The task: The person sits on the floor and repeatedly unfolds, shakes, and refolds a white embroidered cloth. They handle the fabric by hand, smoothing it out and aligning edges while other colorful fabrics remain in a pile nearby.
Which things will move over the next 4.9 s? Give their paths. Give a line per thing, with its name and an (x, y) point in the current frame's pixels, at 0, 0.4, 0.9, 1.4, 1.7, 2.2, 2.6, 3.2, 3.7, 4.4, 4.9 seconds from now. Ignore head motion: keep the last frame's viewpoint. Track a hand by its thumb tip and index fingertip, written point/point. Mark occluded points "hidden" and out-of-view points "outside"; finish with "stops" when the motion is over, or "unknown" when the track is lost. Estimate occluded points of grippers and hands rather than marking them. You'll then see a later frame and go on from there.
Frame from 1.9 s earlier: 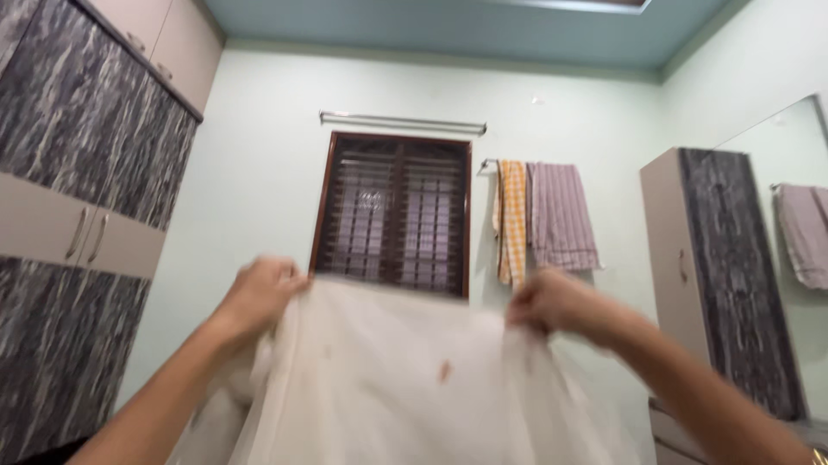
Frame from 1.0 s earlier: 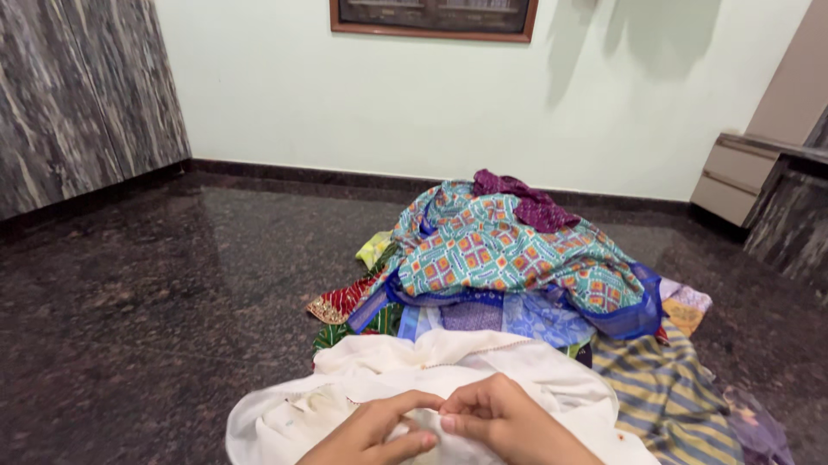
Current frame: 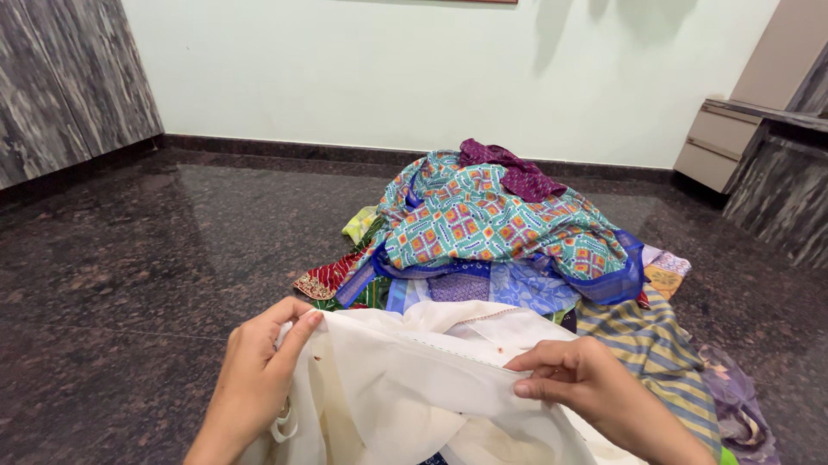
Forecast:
white embroidered cloth: (420, 387) (422, 383) (424, 395) (427, 395) (425, 391) (422, 391) (429, 386) (443, 398) (439, 395) (428, 372) (435, 380)
left hand: (314, 316)/(314, 326) (301, 314)/(302, 331) (414, 359)/(422, 334) (393, 314)/(383, 324) (339, 291)/(332, 303) (321, 292)/(316, 305) (319, 295)/(313, 306) (449, 339)/(456, 330) (441, 321)/(434, 327) (331, 266)/(324, 272) (326, 274)/(326, 280)
right hand: (519, 389)/(508, 374) (532, 372)/(529, 368) (458, 362)/(462, 371) (491, 387)/(486, 379) (525, 377)/(515, 362) (537, 385)/(527, 364) (539, 367)/(542, 364) (474, 347)/(473, 351) (485, 359)/(486, 362) (551, 360)/(547, 343) (576, 364)/(579, 374)

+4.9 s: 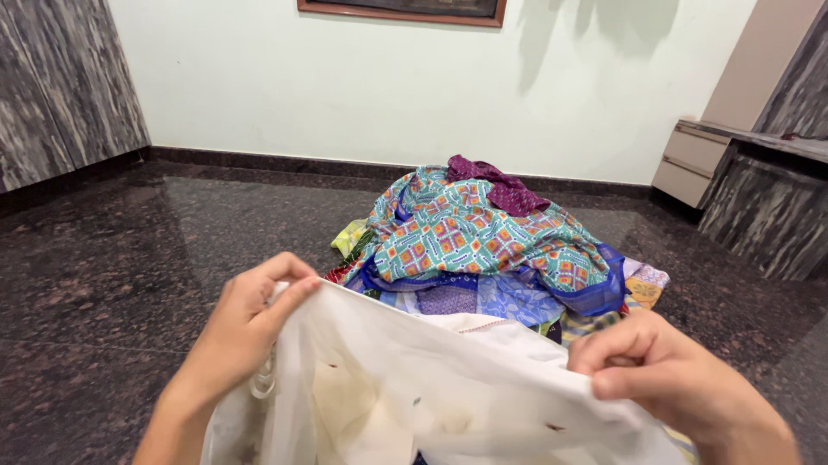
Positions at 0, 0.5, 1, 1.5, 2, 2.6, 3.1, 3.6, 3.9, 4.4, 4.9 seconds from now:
white embroidered cloth: (420, 387) (430, 408) (419, 381) (401, 386) (395, 393) (395, 390) (396, 388) (397, 386) (403, 388) (407, 394) (421, 404)
left hand: (315, 284)/(315, 291) (441, 360)/(444, 367) (355, 274)/(350, 281) (350, 273)/(349, 279) (350, 280)/(349, 285) (340, 281)/(339, 285) (310, 274)/(307, 281) (306, 275)/(305, 284) (304, 283)/(303, 290) (338, 282)/(346, 271) (429, 318)/(421, 326)
right hand: (554, 369)/(557, 379) (457, 359)/(454, 363) (514, 370)/(513, 369) (468, 405)/(470, 404) (431, 447)/(427, 431) (451, 431)/(451, 424) (527, 396)/(521, 396) (532, 383)/(527, 378) (539, 366)/(542, 368) (500, 366)/(491, 371) (465, 354)/(462, 354)

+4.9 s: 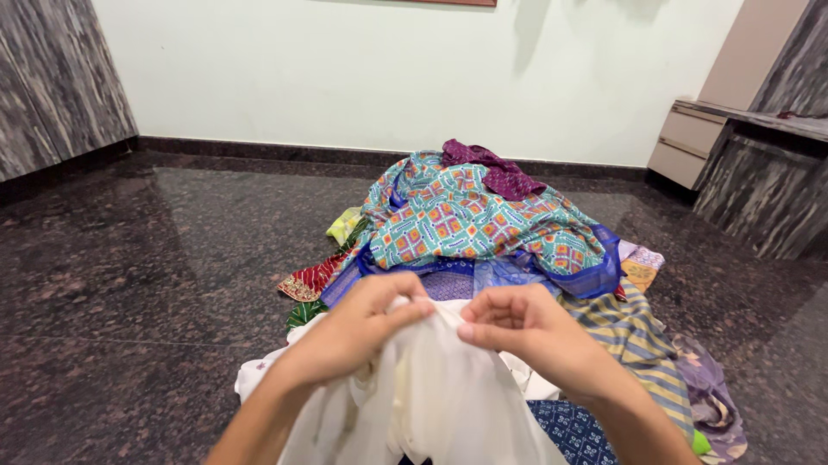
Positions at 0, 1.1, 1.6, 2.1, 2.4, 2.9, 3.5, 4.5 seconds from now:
white embroidered cloth: (420, 387) (405, 370) (418, 330) (412, 336) (420, 268) outside (430, 32) outside
left hand: (427, 301)/(419, 309) (357, 242)/(360, 253) (296, 235)/(303, 245) (271, 219)/(275, 231) (225, 144)/(222, 157) outside outside outside
right hand: (465, 336)/(462, 337) (475, 375)/(480, 347) (721, 331)/(729, 307) (648, 335)/(651, 332) (670, 197)/(658, 194) outside outside outside

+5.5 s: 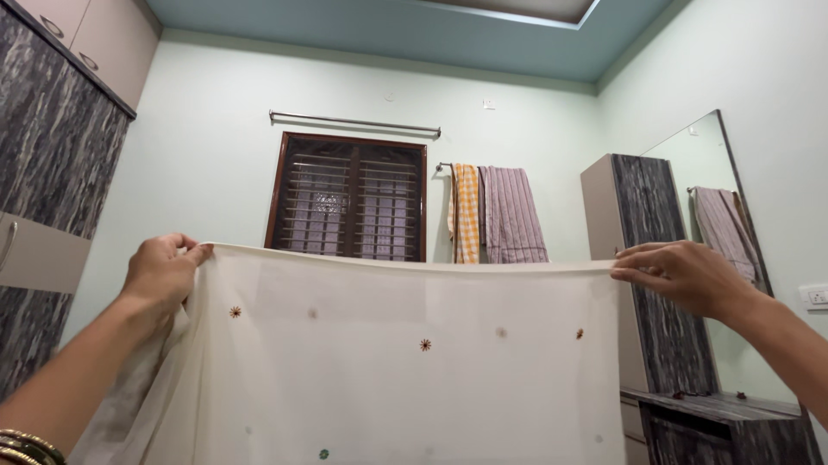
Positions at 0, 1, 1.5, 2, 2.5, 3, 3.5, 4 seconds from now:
white embroidered cloth: (382, 362) outside outside outside outside outside outside outside
left hand: (208, 246)/(207, 259) (344, 456)/outside outside outside outside outside outside outside
right hand: (615, 279)/(610, 270) outside outside outside outside outside outside outside

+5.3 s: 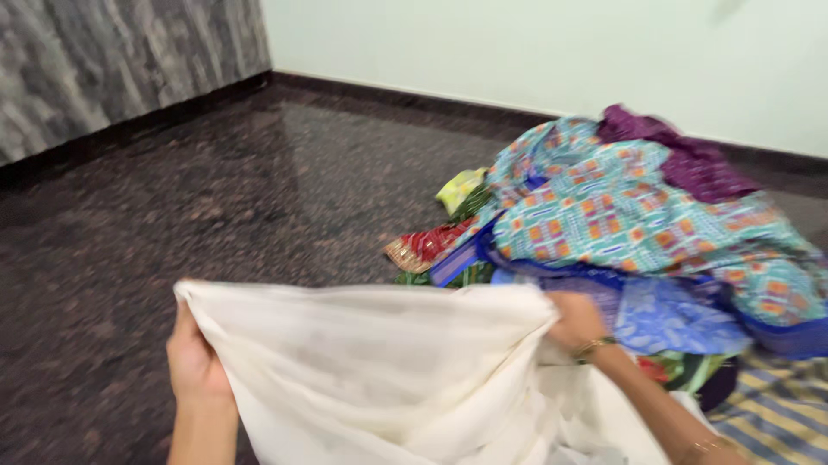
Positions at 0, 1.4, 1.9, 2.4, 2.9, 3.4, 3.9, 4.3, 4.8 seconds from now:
white embroidered cloth: (408, 375) (499, 280) (737, 355) outside outside outside outside outside outside
left hand: (193, 294)/(198, 284) outside (136, 27)/(131, 13) (369, 392)/(367, 374) (298, 400)/(297, 388) (302, 405)/(300, 392) (290, 406)/(288, 393) (292, 391)/(291, 377) (273, 386)/(277, 372)
right hand: (540, 321)/(544, 300) outside/(822, 420) outside outside outside outside outside (658, 464)/(654, 452) outside

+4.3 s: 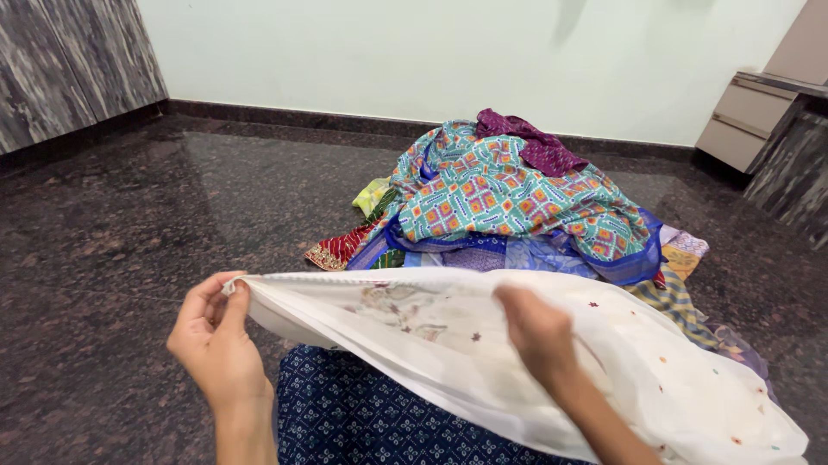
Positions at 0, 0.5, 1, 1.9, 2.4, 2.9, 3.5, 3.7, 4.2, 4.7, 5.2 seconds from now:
white embroidered cloth: (563, 355) (554, 357) (555, 353) (556, 356) (560, 356) (561, 363) (558, 366) (557, 362) (561, 357) (491, 328) (502, 343)
left hand: (241, 281)/(239, 273) (225, 281)/(227, 271) (227, 280)/(228, 270) (220, 286)/(220, 276) (218, 287)/(218, 276) (223, 284)/(223, 275) (210, 284)/(211, 274) (209, 283)/(210, 273) (212, 284)/(211, 275) (225, 272)/(233, 259) (352, 246)/(368, 231)
right hand: (504, 303)/(500, 294) (446, 390)/(449, 375) (484, 355)/(489, 354) (446, 367)/(452, 352) (459, 355)/(465, 351) (492, 340)/(498, 338) (490, 326)/(486, 315) (473, 395)/(458, 381) (479, 371)/(483, 365) (586, 322)/(577, 323) (478, 305)/(476, 308)

